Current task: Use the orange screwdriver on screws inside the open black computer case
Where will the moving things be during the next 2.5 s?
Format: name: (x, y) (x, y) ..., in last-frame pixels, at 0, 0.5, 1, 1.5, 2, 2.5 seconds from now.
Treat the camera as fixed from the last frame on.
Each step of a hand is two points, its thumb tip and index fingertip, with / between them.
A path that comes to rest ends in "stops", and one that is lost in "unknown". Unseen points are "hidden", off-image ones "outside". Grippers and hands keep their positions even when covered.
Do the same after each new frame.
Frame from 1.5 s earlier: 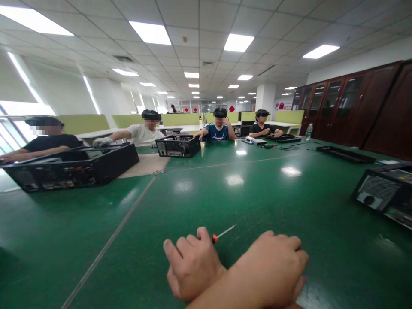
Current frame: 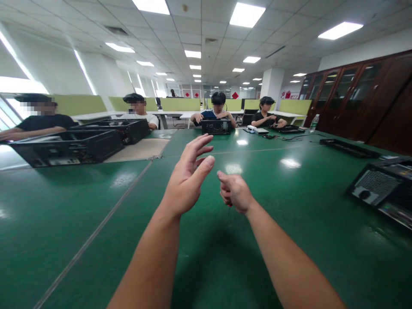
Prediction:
orange and black screwdriver: (230, 209) (241, 199) hidden hidden hidden hidden
left hand: (215, 161)/(214, 139) (227, 172)/(224, 148) (223, 172)/(220, 146) (202, 163)/(194, 139) (184, 162)/(176, 139) (178, 184)/(173, 203)
right hand: (222, 169)/(233, 187) (235, 166)/(243, 182) (200, 192)/(214, 207) (193, 203)/(209, 219) (187, 209)/(201, 227) (190, 201)/(203, 221)

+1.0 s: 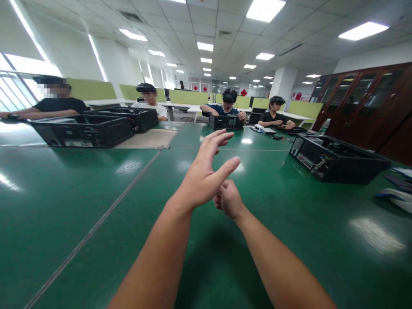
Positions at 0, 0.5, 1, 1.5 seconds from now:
left hand: (238, 165)/(237, 140) (219, 155)/(213, 131) (199, 153)/(194, 130) (187, 176)/(180, 193)
right hand: (212, 183)/(222, 199) (206, 193)/(218, 210) (198, 198)/(210, 216) (202, 191)/(212, 211)

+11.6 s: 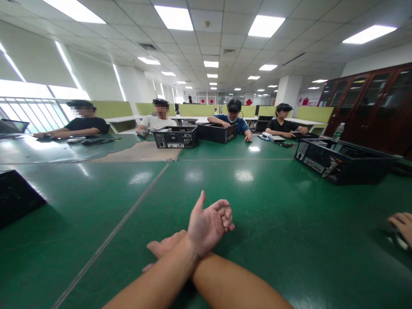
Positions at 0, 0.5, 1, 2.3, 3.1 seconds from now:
orange and black screwdriver: hidden hidden hidden (246, 207) (328, 170)
open black computer case with red motherboard: (217, 132) (217, 132) (217, 132) (217, 132) (227, 161)
left hand: (208, 192)/(227, 206) (207, 192)/(205, 229) (137, 176)/(173, 176) (223, 219)/(226, 204) (234, 179)/(233, 160)

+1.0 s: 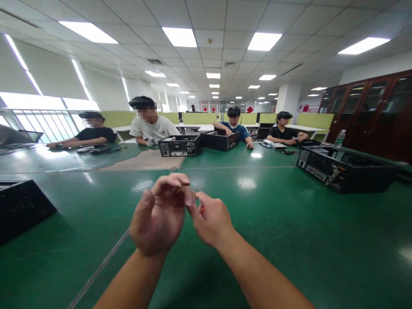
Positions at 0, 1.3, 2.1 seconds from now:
orange and black screwdriver: hidden (248, 218) (319, 186)
open black computer case with red motherboard: (219, 141) (219, 141) (230, 170)
left hand: (154, 190)/(183, 189) (227, 228)/(230, 214) (237, 188)/(236, 168)

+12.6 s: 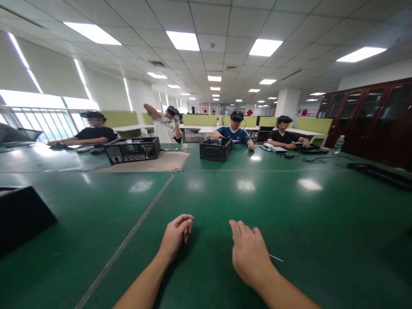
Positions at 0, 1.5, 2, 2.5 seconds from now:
orange and black screwdriver: (269, 255) (254, 263) (252, 265) (247, 260)
left hand: (192, 221)/(192, 221) (203, 226)/(203, 228) stops
right hand: (239, 243)/(229, 224) (238, 261)/(235, 245) (239, 264)/(235, 245) (239, 255)/(233, 256)

